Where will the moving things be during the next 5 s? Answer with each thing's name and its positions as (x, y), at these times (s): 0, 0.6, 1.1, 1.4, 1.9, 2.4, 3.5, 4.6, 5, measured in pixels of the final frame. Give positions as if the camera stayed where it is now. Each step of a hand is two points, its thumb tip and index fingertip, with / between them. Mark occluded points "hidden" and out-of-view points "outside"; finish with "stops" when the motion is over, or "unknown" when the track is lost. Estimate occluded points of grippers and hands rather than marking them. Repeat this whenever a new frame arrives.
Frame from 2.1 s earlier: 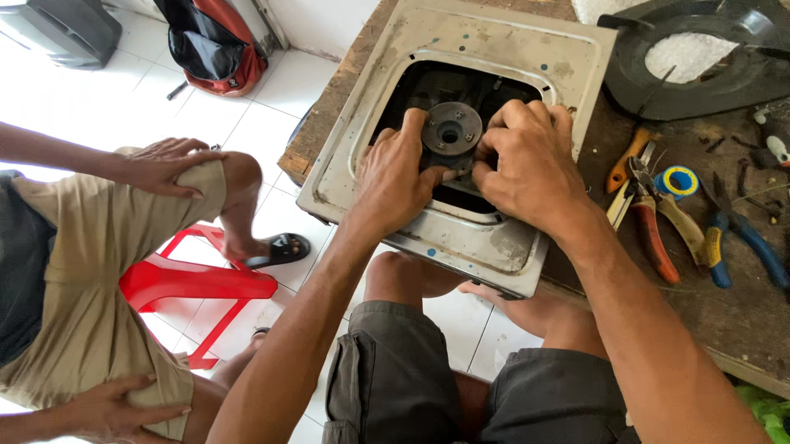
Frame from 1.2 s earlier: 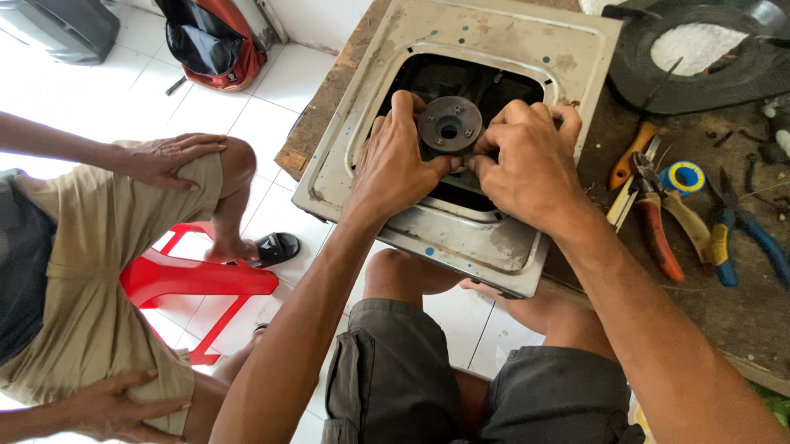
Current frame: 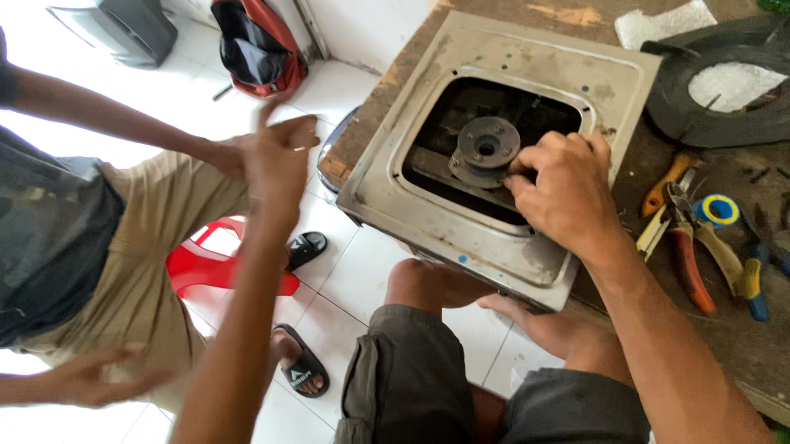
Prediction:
left hand: (315, 138)/(316, 121) (480, 202)/(493, 155) (479, 204)/(498, 155) (479, 204)/(496, 153) (479, 202)/(498, 150) (481, 204)/(492, 149) (482, 163)/(487, 138) (488, 182)/(489, 132) (488, 181)/(488, 131)

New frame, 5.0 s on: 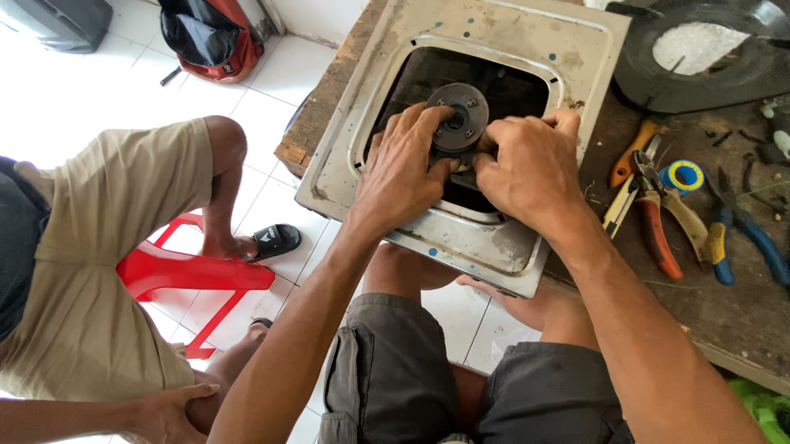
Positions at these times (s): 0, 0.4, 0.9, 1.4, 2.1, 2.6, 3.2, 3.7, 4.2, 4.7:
right hand: (483, 156)/(481, 156) (479, 160)/(477, 158) (479, 163)/(480, 162) (475, 163)/(482, 159) (479, 162)/(476, 161) (480, 161)/(478, 162) (480, 168)/(482, 168) (478, 171)/(479, 171) (476, 170)/(468, 169) (472, 173)/(465, 171)

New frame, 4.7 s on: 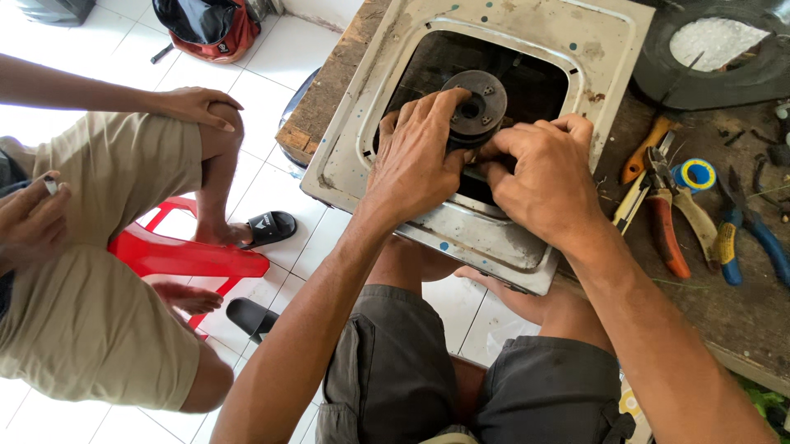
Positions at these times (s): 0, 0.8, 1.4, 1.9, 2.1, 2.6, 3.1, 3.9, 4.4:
right hand: (485, 165)/(478, 163) (486, 164)/(489, 153) (494, 150)/(489, 159) (494, 149)/(500, 156) (500, 151)/(491, 154) (487, 149)/(490, 155) (491, 147)/(491, 152) (494, 144)/(499, 153) (490, 149)/(495, 158)

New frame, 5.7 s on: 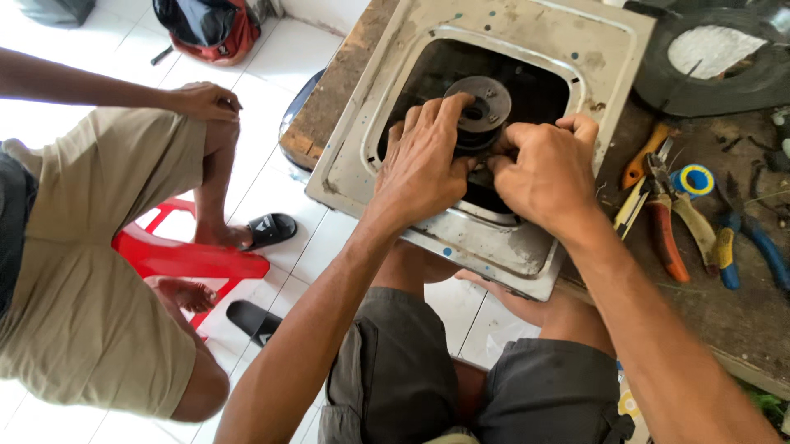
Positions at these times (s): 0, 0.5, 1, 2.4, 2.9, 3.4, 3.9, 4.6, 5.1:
left hand: (473, 165)/(469, 102) (470, 161)/(469, 102) (472, 164)/(470, 100) (458, 166)/(460, 94) (458, 164)/(469, 127) (471, 156)/(471, 108) (457, 175)/(466, 151) (464, 180)/(479, 148) (463, 180)/(477, 145)
right hand: (497, 159)/(495, 161) (491, 166)/(485, 164) (494, 163)/(492, 155) (499, 158)/(496, 164) (486, 169)/(487, 168) (517, 163)/(499, 151) (482, 165)/(492, 156) (496, 169)/(489, 167) (510, 168)/(488, 166)

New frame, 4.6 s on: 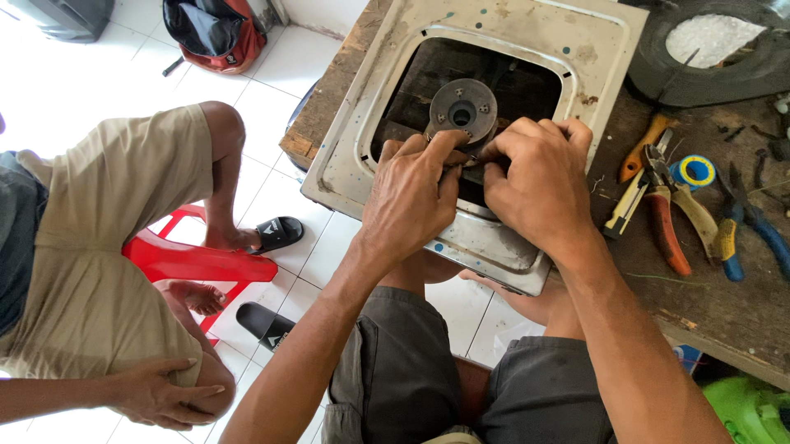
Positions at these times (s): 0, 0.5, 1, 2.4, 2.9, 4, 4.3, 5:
blue and yellow handled long-nose pliers: (738, 207) (738, 207) (738, 207) (738, 207) (738, 207) (787, 198) outside (526, 112)
right hand: (489, 164)/(482, 162) (503, 163)/(481, 161) (506, 163)/(480, 166) (508, 154)/(478, 156) (490, 157)/(473, 158) (733, 204)/(751, 199) outside (564, 91)/(519, 100)

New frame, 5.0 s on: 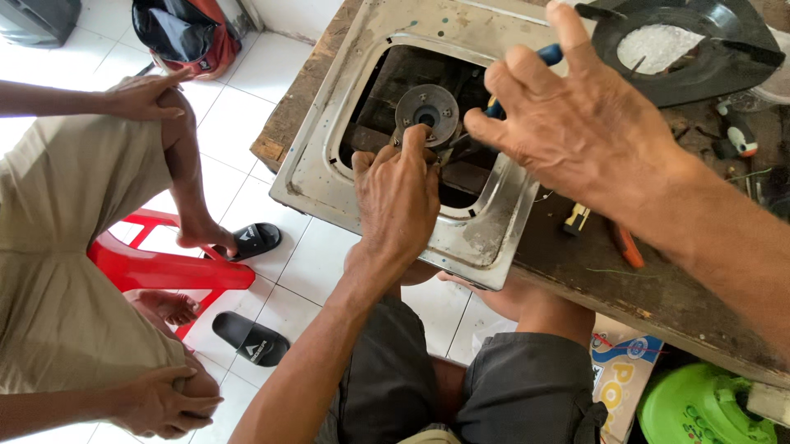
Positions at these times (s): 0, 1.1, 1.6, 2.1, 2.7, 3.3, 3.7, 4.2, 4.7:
blue and yellow handled long-nose pliers: (491, 115) (495, 131) (499, 132) (502, 142) (503, 146) (501, 148) (510, 150) stops
right hand: (527, 95)/(486, 104) (549, 118)/(479, 116) (553, 116)/(489, 122) (547, 146)/(488, 110) (548, 155)/(487, 119) (546, 140)/(492, 127) (562, 145)/(500, 116) (543, 163)/(494, 123) (559, 154)/(496, 122)

